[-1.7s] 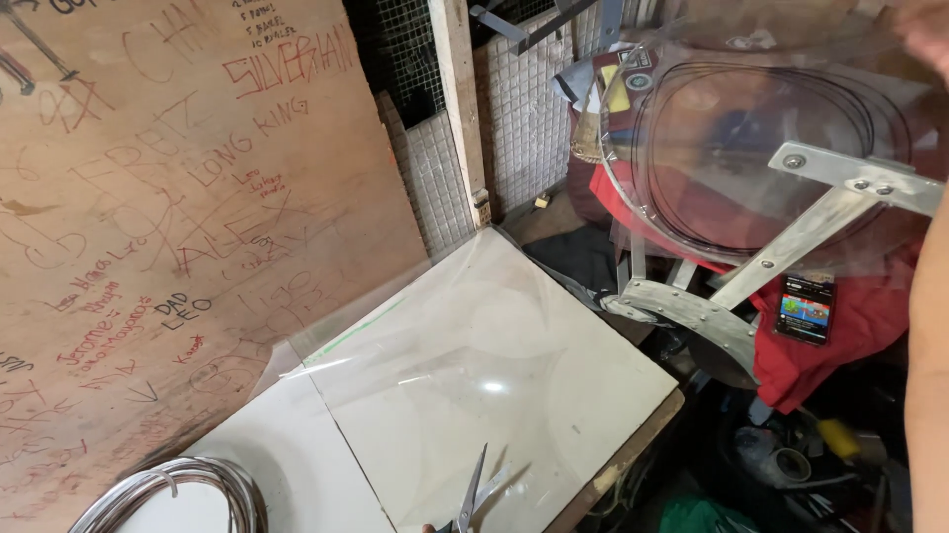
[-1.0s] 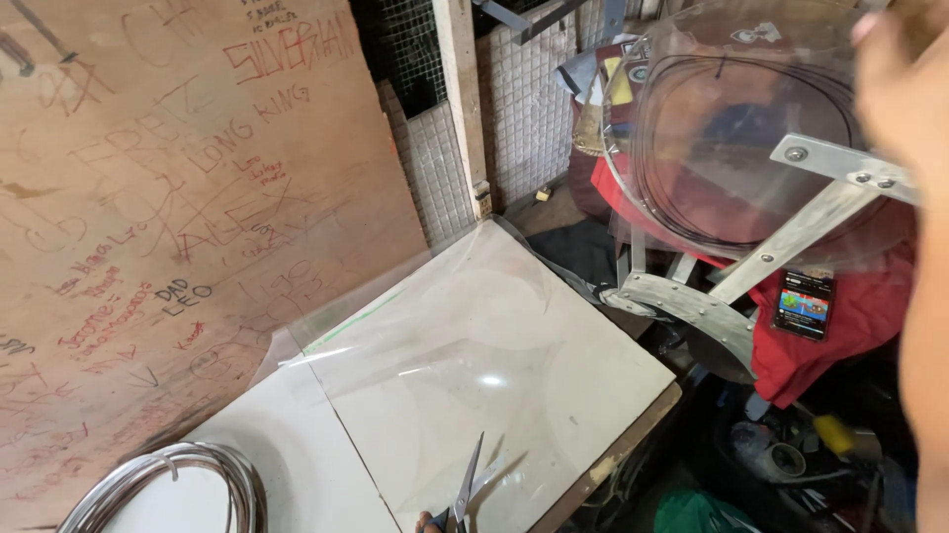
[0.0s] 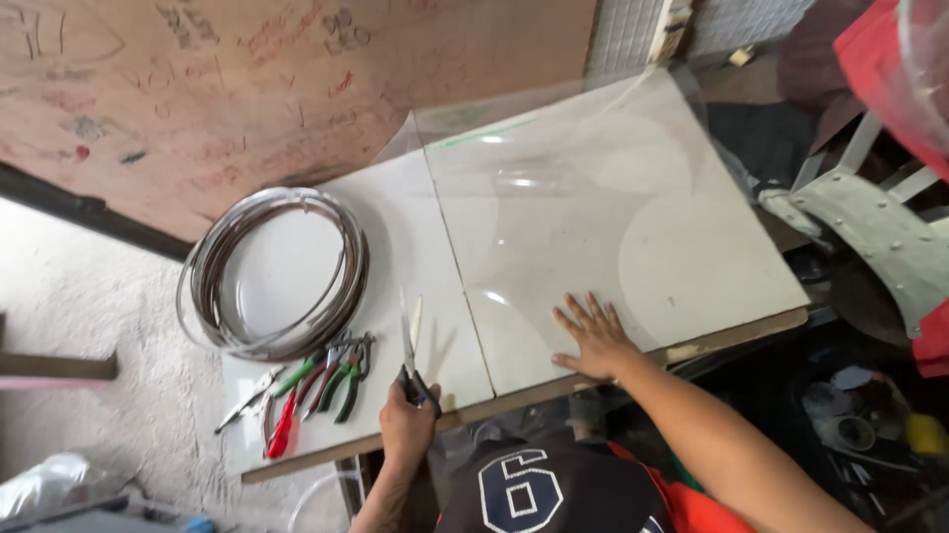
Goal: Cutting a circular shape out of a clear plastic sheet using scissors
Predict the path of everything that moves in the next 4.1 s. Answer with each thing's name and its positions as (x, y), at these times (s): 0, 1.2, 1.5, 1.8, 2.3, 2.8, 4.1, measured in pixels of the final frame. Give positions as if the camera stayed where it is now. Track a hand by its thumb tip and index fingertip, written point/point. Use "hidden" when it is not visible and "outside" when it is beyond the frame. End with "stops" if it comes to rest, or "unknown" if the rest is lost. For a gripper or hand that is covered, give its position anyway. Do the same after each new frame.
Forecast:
black-handled scissors: (411, 367) (536, 407) (496, 429) (383, 507) (384, 492) (427, 493) (248, 479)
large clear plastic sheet with drawn circle: (549, 252) (574, 253) (572, 249) (571, 249) (572, 259) (575, 264) (536, 283)
left hand: (436, 389)/(418, 392) (532, 448)/(511, 422) (511, 436)/(486, 438) (409, 478)/(416, 503) (405, 468)/(423, 491) (430, 463)/(446, 464) (340, 483)/(307, 489)
right hand: (552, 357)/(555, 307) (528, 292)/(542, 264) (538, 293)/(540, 263) (567, 318)/(542, 262) (577, 333)/(561, 301) (595, 358)/(561, 298) (567, 301)/(562, 290)

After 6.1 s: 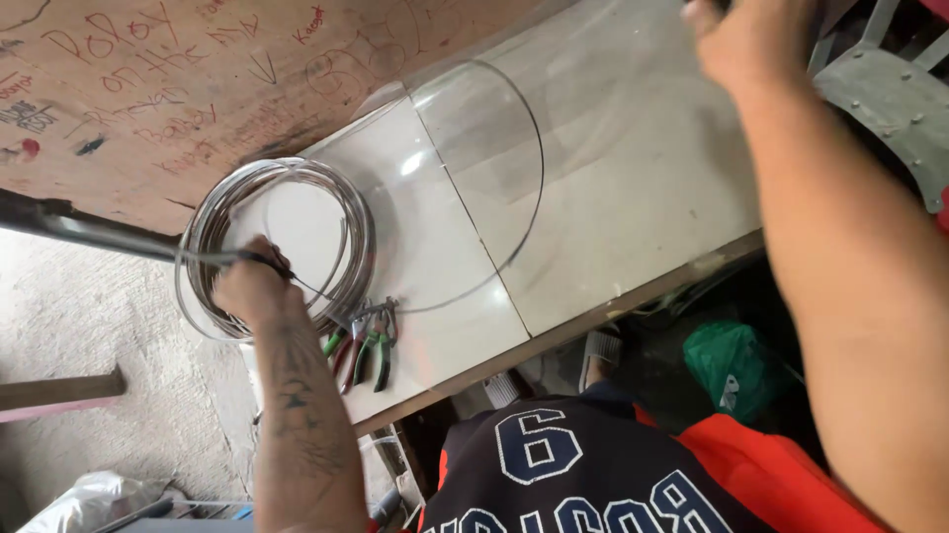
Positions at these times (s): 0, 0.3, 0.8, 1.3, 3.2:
black-handled scissors: (222, 258) (273, 300) (295, 266) (159, 222) (324, 240)
large clear plastic sheet with drawn circle: (489, 170) (505, 197) (531, 204) (480, 181) (576, 246)
left hand: (268, 246)/(266, 250) (324, 284)/(327, 300) (349, 259)/(338, 276) (219, 215)/(213, 226) (364, 256)/(342, 268)
right hand: (665, 27)/outside (664, 260)/(718, 240) (665, 295)/(661, 311) (637, 315)/(603, 328) unknown

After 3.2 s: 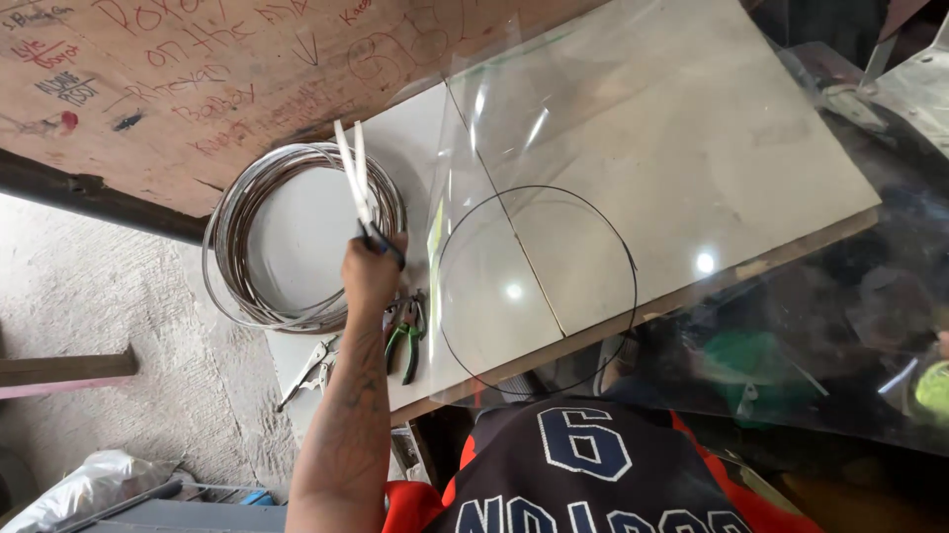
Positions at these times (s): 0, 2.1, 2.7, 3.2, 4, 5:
black-handled scissors: (365, 219) outside (163, 310) (373, 327) (447, 367) (458, 323)
large clear plastic sheet with drawn circle: (623, 237) (516, 203) (543, 212) (563, 209) (560, 221) (564, 225)
left hand: (404, 237)/(380, 249) (61, 294)/(44, 295) (219, 324)/(194, 338) (417, 339)/(398, 343) (476, 400)/(460, 405) (481, 343)/(472, 359)

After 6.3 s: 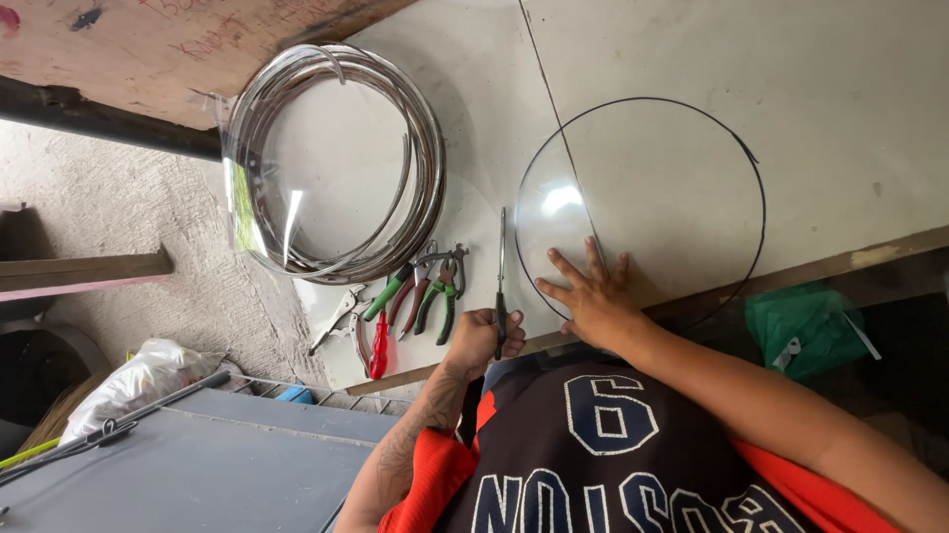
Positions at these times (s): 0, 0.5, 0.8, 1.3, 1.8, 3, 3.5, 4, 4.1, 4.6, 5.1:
black-handled scissors: (500, 289) (497, 280) (494, 267) (482, 250) (481, 222) (488, 168) (493, 160) (439, 250) (467, 271) (575, 268) (575, 278)
large clear plastic sheet with drawn circle: (623, 185) (624, 185) (624, 182) (627, 183) (631, 179) (643, 173) (646, 172) (646, 174) (645, 175) (642, 191) (629, 201)
left hand: (526, 311)/(519, 327) (520, 304)/(513, 319) (516, 293)/(506, 307) (502, 275)/(484, 287) (497, 252)/(478, 262) (493, 205)/(474, 208) (499, 195)/(482, 200) (440, 293)/(419, 308) (478, 321)/(450, 327) (573, 317)/(554, 299) (582, 325)/(555, 311)
right hand: (568, 329)/(537, 283) (567, 330)/(538, 285) (566, 330)/(535, 285) (566, 331)/(538, 285) (566, 330)/(539, 285) (570, 331)/(540, 283) (570, 329)/(541, 282) (567, 329)/(548, 279) (569, 325)/(566, 276) (679, 248)/(680, 241) (738, 309)/(731, 308)

